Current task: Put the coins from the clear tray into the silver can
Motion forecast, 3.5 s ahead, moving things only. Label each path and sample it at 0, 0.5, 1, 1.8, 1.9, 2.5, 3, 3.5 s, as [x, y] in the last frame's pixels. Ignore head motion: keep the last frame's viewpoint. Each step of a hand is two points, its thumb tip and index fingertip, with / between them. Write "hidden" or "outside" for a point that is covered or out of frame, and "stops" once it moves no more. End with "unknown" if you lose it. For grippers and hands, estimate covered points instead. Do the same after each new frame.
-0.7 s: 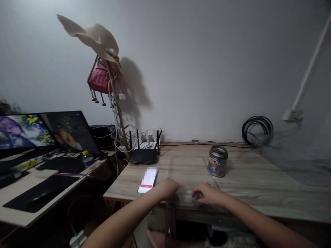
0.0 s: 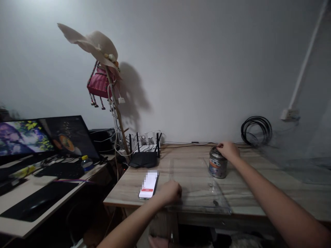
small silver coin: hidden [194, 169] [215, 147] hidden hidden hidden hidden hidden
small silver coin: hidden hidden hidden hidden hidden [216, 204] [217, 157] [219, 147]
left hand: [177, 197]/[180, 197] [197, 175]/[193, 173] [202, 184]/[203, 184] [199, 206]/[207, 207] [199, 206]/[205, 209] [206, 206]/[216, 208] [206, 207]/[214, 209] [208, 209]/[211, 208]
right hand: [218, 148]/[218, 148] [194, 171]/[191, 170] [218, 147]/[216, 147] [220, 205]/[216, 202] [219, 204]/[216, 202] [223, 202]/[219, 208] [217, 160]/[215, 160] [220, 150]/[219, 150]

